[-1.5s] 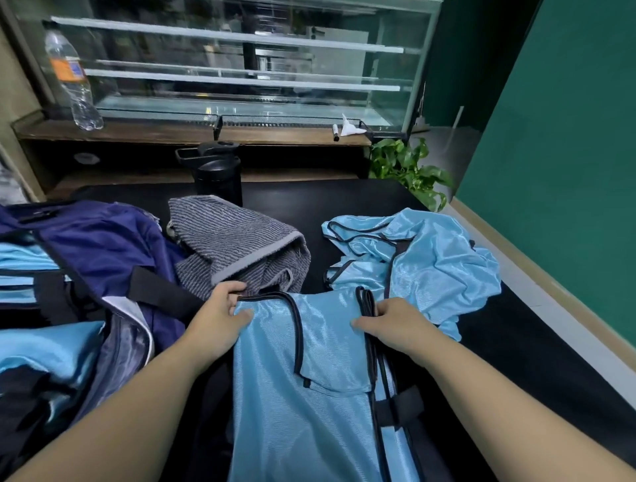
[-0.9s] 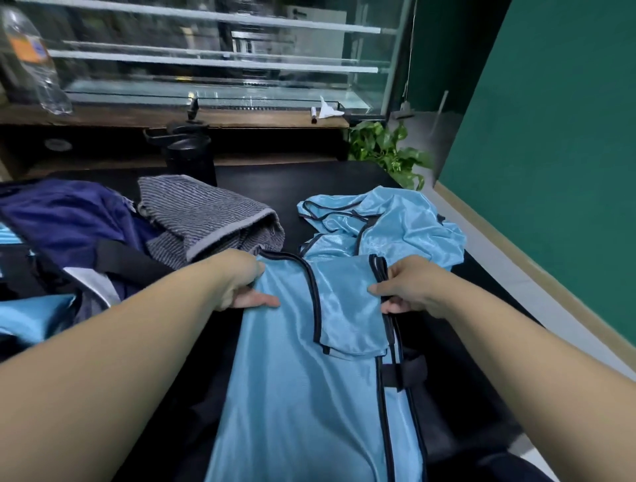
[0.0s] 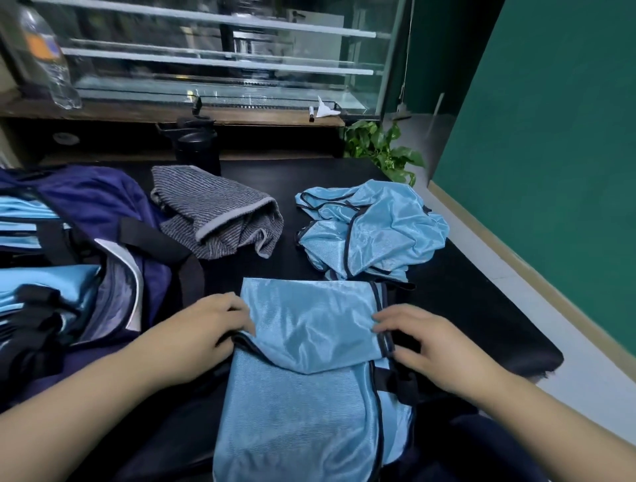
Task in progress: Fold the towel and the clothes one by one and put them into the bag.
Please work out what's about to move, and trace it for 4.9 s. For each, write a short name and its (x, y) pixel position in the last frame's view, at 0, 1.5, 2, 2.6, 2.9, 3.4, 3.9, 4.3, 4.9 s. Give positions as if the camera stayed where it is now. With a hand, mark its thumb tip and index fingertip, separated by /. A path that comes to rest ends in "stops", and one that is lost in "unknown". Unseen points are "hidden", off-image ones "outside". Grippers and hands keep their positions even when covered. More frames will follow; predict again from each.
light blue sports vest with black trim: (310, 373) (331, 388) (324, 375) (322, 378) (321, 382) (312, 351) (317, 368) (320, 383) (320, 385)
left hand: (235, 338)/(259, 337) (358, 371)/(369, 341) (298, 319)/(304, 289) (300, 321)/(306, 291) (270, 305)/(262, 291) (258, 234)/(254, 237) (255, 344)/(257, 331) (256, 445)/(266, 433) (306, 340)/(337, 334)
right hand: (388, 348)/(372, 331) (397, 342)/(399, 335) (384, 303)/(382, 294) (384, 266)/(378, 260) (366, 298)/(357, 296) (370, 261)/(369, 250) (404, 330)/(397, 301) (425, 421)/(402, 386) (394, 414)/(374, 413)

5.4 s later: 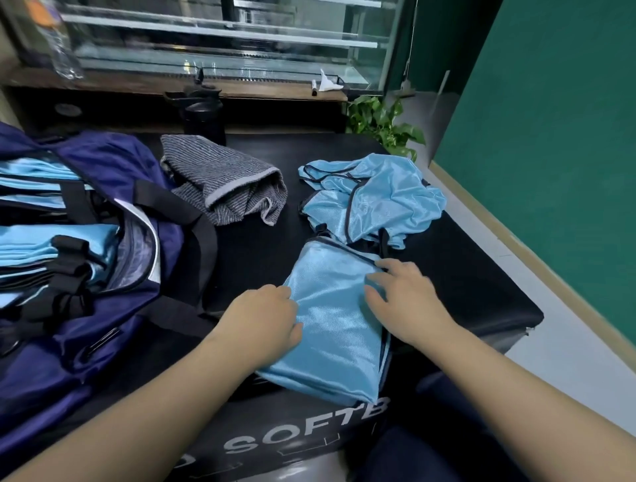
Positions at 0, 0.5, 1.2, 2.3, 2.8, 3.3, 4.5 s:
light blue sports vest with black trim: (333, 320) (314, 330) (315, 329) (316, 320) (319, 319) (311, 285) (269, 286)
left hand: (303, 313)/(289, 311) (279, 236)/(249, 239) (248, 221)/(256, 225) (292, 348)/(310, 339) (287, 368)/(307, 349) (265, 272)/(269, 289) (247, 241)/(220, 225)
right hand: (367, 282)/(364, 277) (318, 290)/(328, 255) (319, 288)/(326, 255) (349, 337)/(335, 322) (381, 353)/(358, 333) (352, 260)/(367, 284) (237, 251)/(241, 229)

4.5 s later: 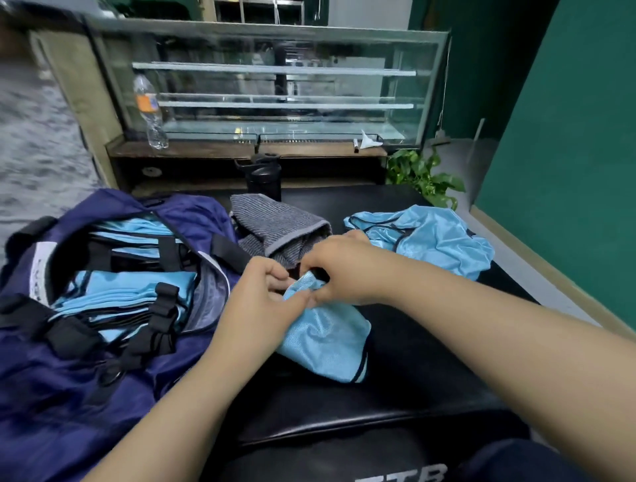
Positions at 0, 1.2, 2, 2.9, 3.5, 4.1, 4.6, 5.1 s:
light blue sports vest with black trim: (326, 333) (151, 275) (107, 293) (130, 279) stops
light blue sports vest with black trim: (432, 238) (432, 238) (432, 238) (418, 249) (404, 259) (388, 304) (369, 332) (372, 349)
left hand: (308, 291)/(287, 277) (79, 255)/(82, 242) (187, 269)/(194, 251) (315, 320)/(316, 296) (317, 323)/(315, 297) (337, 348)/(345, 357) (321, 338)/(326, 340) (347, 315)/(350, 294)
right hand: (299, 299)/(302, 279) (167, 275)/(173, 291) (221, 280)/(212, 243) (444, 253)/(470, 257) (378, 314)/(381, 312) (350, 347)/(352, 356) (396, 322)/(408, 298) (401, 303)/(412, 320)

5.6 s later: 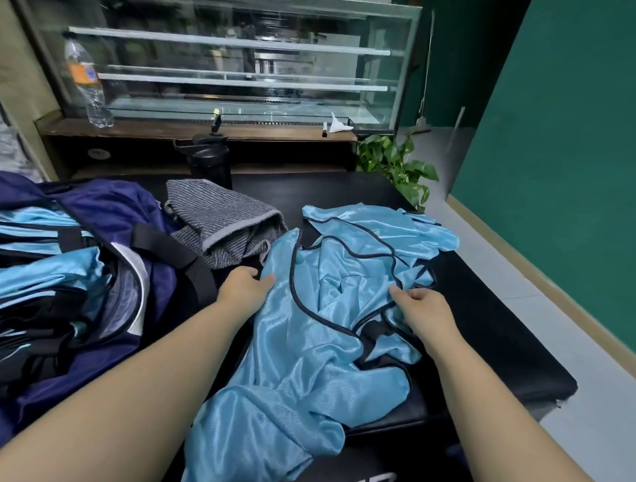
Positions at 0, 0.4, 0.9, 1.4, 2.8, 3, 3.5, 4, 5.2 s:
left hand: (273, 274)/(264, 279) (275, 259)/(264, 268) (191, 399)/(134, 386) (100, 380)/outside outside outside outside outside unknown
right hand: (389, 287)/(411, 308) (391, 280)/(407, 289) (326, 324)/(293, 342) (197, 418)/(206, 445) outside/(236, 361) (272, 407)/(332, 376) outside/(170, 383) (313, 445)/(337, 264) outside/(275, 439)

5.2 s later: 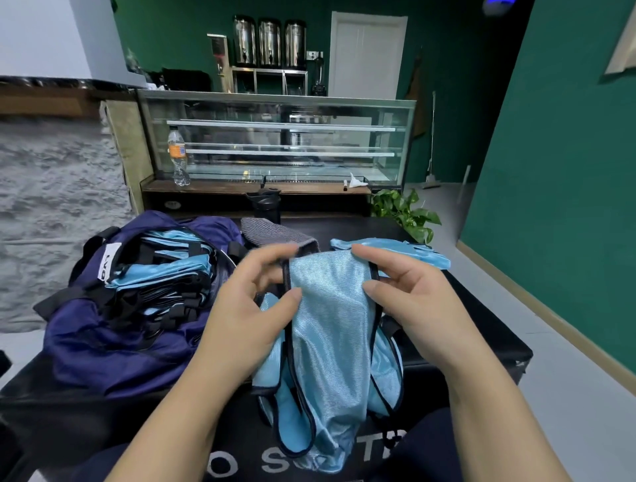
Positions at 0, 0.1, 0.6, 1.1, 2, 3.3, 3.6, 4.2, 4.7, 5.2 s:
light blue sports vest with black trim: (330, 356) (330, 357) (332, 358) (332, 349) (325, 369) (339, 372) (337, 375) (337, 370) (348, 332) (313, 199)
left hand: (303, 290)/(304, 252) (302, 290)/(311, 265) (302, 281)/(313, 267) (310, 275)/(314, 241) (261, 248)/(271, 233) (344, 293)/(325, 303) (336, 296)/(314, 300) (317, 306)/(307, 309) (328, 241)/(295, 247) outside
right hand: (361, 283)/(349, 247) (352, 292)/(342, 252) (352, 277)/(342, 250) (356, 278)/(361, 234) (360, 294)/(337, 302) (339, 280)/(317, 259) (329, 290)/(302, 281) (360, 284)/(341, 281) (381, 208)/(366, 211) outside

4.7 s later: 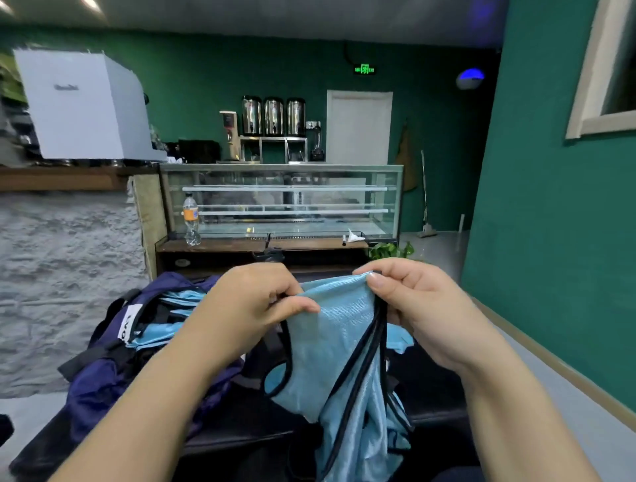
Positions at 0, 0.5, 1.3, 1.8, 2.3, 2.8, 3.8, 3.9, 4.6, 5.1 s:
light blue sports vest with black trim: (340, 378) (309, 276) (320, 267) (340, 284) (310, 290) (333, 287) (342, 332) (341, 335) (339, 363) (337, 378)
left hand: (322, 304)/(297, 308) (337, 75)/(278, 69) (307, 63)/(277, 68) (339, 204)/(320, 209) (301, 167)/(261, 183) (301, 169)/(307, 162) (299, 295)/(316, 298) (302, 297)/(318, 298) (306, 333)/(315, 326) (306, 334)/(314, 328)
right hand: (362, 276)/(350, 279) (376, 108)/(358, 121) (324, 34)/(354, 47) (361, 34)/(350, 63) (445, 35)/(434, 58) (441, 40)/(432, 58) (375, 223)/(373, 228) (372, 232)/(370, 236) (356, 279)/(354, 283) (344, 339)/(340, 340)

